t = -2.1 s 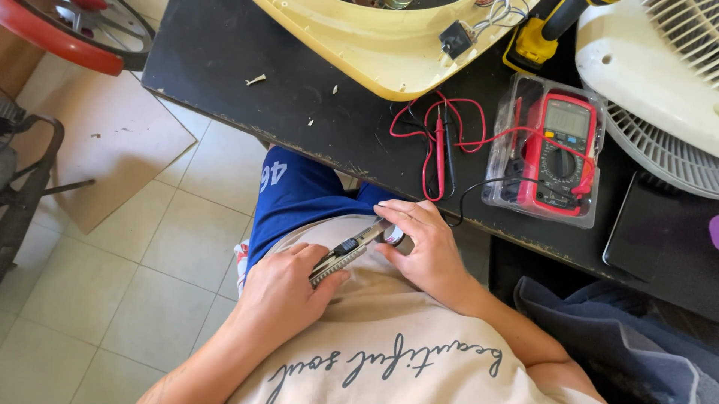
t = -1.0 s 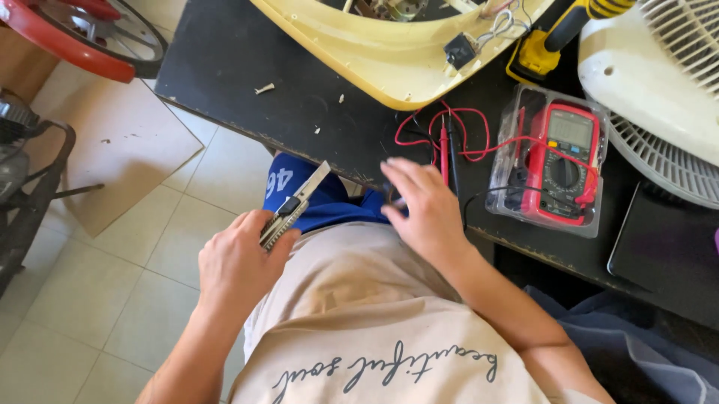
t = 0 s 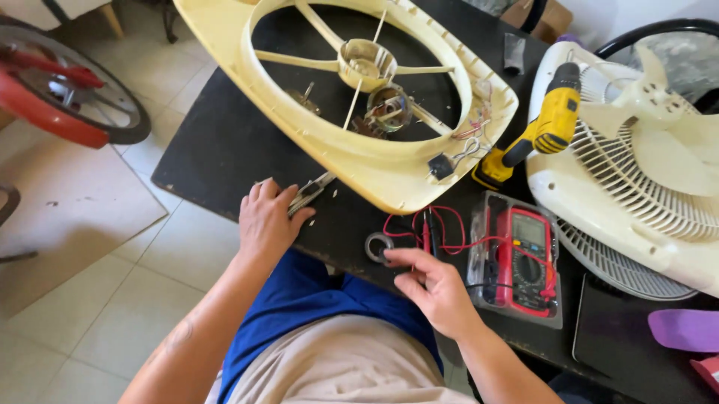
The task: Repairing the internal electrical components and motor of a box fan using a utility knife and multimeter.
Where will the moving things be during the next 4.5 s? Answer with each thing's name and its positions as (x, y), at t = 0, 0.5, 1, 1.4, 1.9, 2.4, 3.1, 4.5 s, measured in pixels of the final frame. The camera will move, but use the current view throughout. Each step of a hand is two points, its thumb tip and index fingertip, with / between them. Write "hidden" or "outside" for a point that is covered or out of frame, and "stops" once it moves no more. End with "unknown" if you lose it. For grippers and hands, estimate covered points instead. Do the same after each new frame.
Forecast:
left hand: (310, 212)/(296, 190) (366, 235)/(378, 226) (352, 184)/(360, 189) (352, 141)/(352, 142) (364, 98)/(364, 98) (378, 100)/(376, 101) (378, 105)/(378, 105) (376, 111)/(376, 105)
right hand: (396, 279)/(385, 256) (417, 263)/(397, 230) (392, 215)/(374, 193) (406, 164)/(393, 159) (387, 110)/(387, 110) (381, 118)/(388, 109) (384, 116)/(389, 112) (384, 110)/(383, 111)

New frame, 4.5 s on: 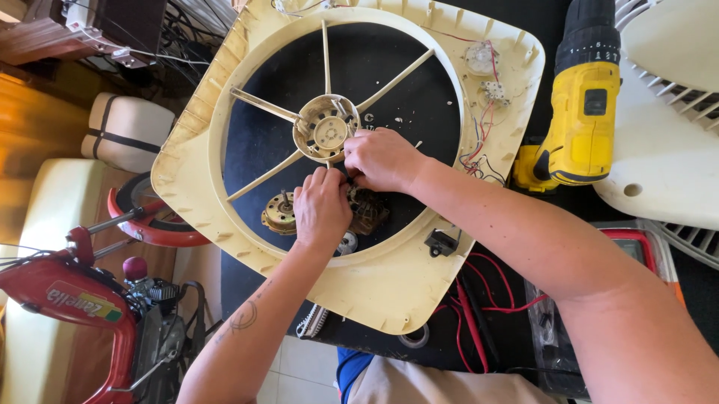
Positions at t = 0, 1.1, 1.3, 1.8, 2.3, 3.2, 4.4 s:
right hand: (357, 176)/(358, 175) (359, 166)/(363, 169) (374, 172)/(373, 181) (364, 177)/(358, 177) (363, 173)/(360, 171) (359, 180)/(358, 177) (356, 182)/(354, 178)

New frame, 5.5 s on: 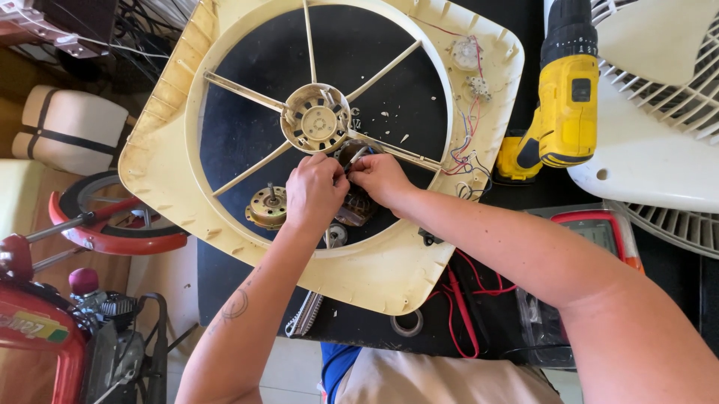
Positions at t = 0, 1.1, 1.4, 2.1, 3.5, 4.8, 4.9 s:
left hand: (342, 177)/(338, 178) (344, 178)/(338, 178) (347, 179)/(340, 180) (324, 180)/(325, 181) (322, 188)/(323, 190) (335, 181)/(339, 179) (334, 181)/(339, 179)
right hand: (346, 177)/(343, 174) (348, 174)/(346, 173) (351, 174)/(348, 176) (343, 179)/(343, 180) (346, 178)/(344, 181) (332, 184)/(335, 182) (338, 181)/(343, 179)

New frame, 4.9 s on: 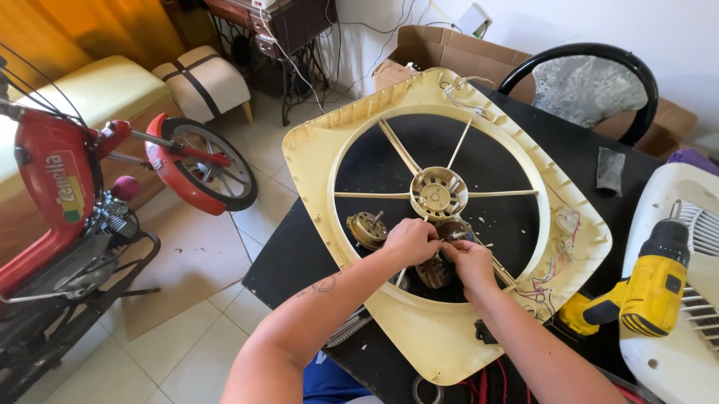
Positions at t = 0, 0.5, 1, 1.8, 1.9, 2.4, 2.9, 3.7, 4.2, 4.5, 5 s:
right hand: (437, 245)/(439, 246) (459, 244)/(462, 231) (461, 246)/(451, 243) (459, 250)/(450, 247) (457, 246)/(449, 243) (451, 242)/(450, 244) (447, 239)/(451, 246) (444, 235)/(449, 240) (444, 240)/(450, 244) (449, 238)/(452, 244) (449, 243)/(452, 245)

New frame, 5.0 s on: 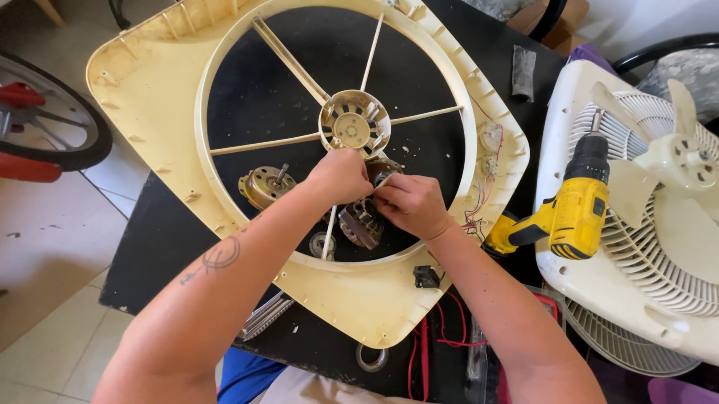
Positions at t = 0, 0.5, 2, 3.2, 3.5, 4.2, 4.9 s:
silver and black utility knife: (266, 315) (266, 315) (266, 315) (266, 315) (266, 315) (266, 315) (280, 309)
left hand: (365, 187)/(364, 191) (364, 189)/(360, 195) (352, 193)/(357, 192) (357, 196)/(360, 194) (356, 191)/(364, 192) (353, 188)/(356, 188) (286, 325)/(280, 289)

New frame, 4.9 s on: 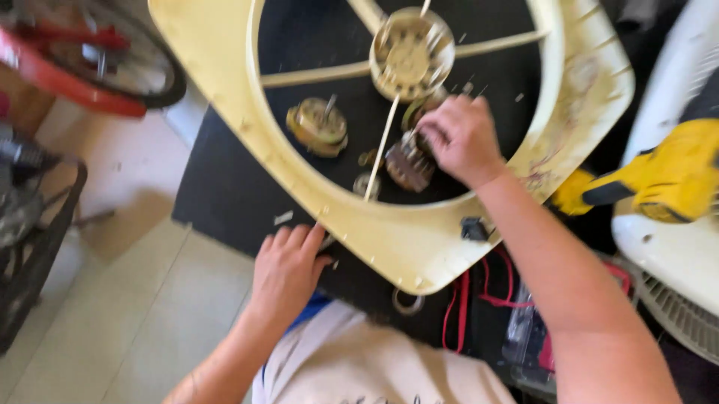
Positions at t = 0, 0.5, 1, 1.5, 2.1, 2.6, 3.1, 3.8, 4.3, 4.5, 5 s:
silver and black utility knife: (322, 244) (272, 280) (348, 134) (360, 101) (380, 104) (382, 103) (382, 103) (384, 104) (383, 107) (382, 108) (389, 109)
left hand: (327, 259)/(323, 226) (256, 291)/(269, 268) (352, 135)/(362, 122) (382, 103)/(356, 100) (400, 108)/(382, 102) (401, 105)/(382, 99) (401, 107)/(380, 98) (403, 108)/(380, 97) (400, 110)/(377, 101) (400, 110)/(377, 102) (406, 111)/(384, 100)

